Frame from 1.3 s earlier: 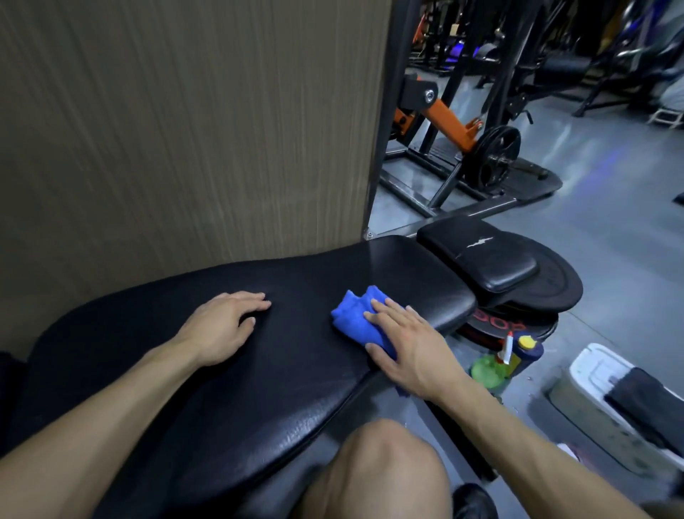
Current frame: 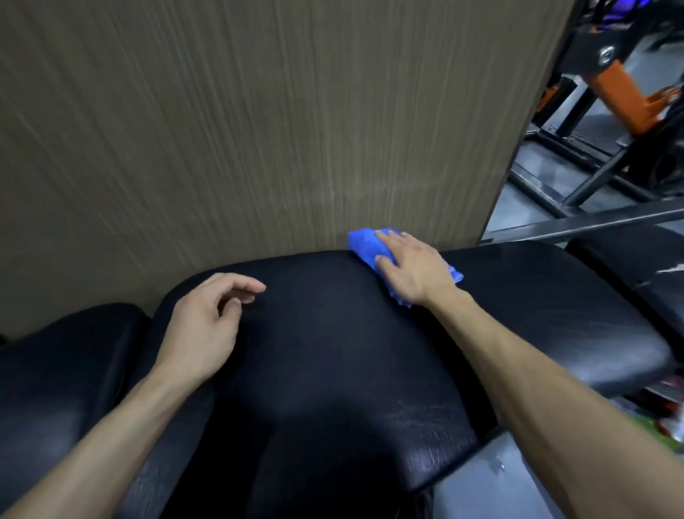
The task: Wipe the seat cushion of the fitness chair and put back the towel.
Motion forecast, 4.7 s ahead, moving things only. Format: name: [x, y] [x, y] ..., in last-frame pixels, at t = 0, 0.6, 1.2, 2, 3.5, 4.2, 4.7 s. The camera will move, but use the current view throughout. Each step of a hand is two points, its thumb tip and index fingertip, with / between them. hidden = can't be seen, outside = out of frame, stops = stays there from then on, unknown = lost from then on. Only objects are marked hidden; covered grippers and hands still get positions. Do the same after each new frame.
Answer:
blue towel: [385, 257] [536, 268] [556, 240] outside [589, 241] outside outside
left hand: [229, 302]/[262, 292] [363, 302]/[400, 308] [494, 296]/[528, 308] [579, 331]/[621, 355] [545, 278]/[562, 275] [554, 279]/[564, 278] [537, 286]/[558, 279]
right hand: [381, 257]/[382, 233] [529, 283]/[529, 256] [560, 234]/[568, 240] outside [596, 222]/[597, 232] outside outside

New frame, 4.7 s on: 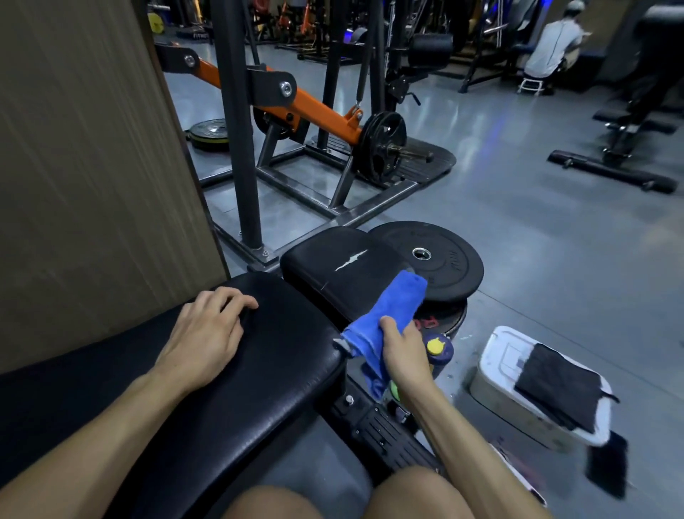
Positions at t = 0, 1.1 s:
blue towel: [385, 321] [539, 360]
left hand: [234, 323]/[252, 308] [323, 342]/[332, 333]
right hand: [385, 322]/[382, 330] [528, 336]/[536, 337]

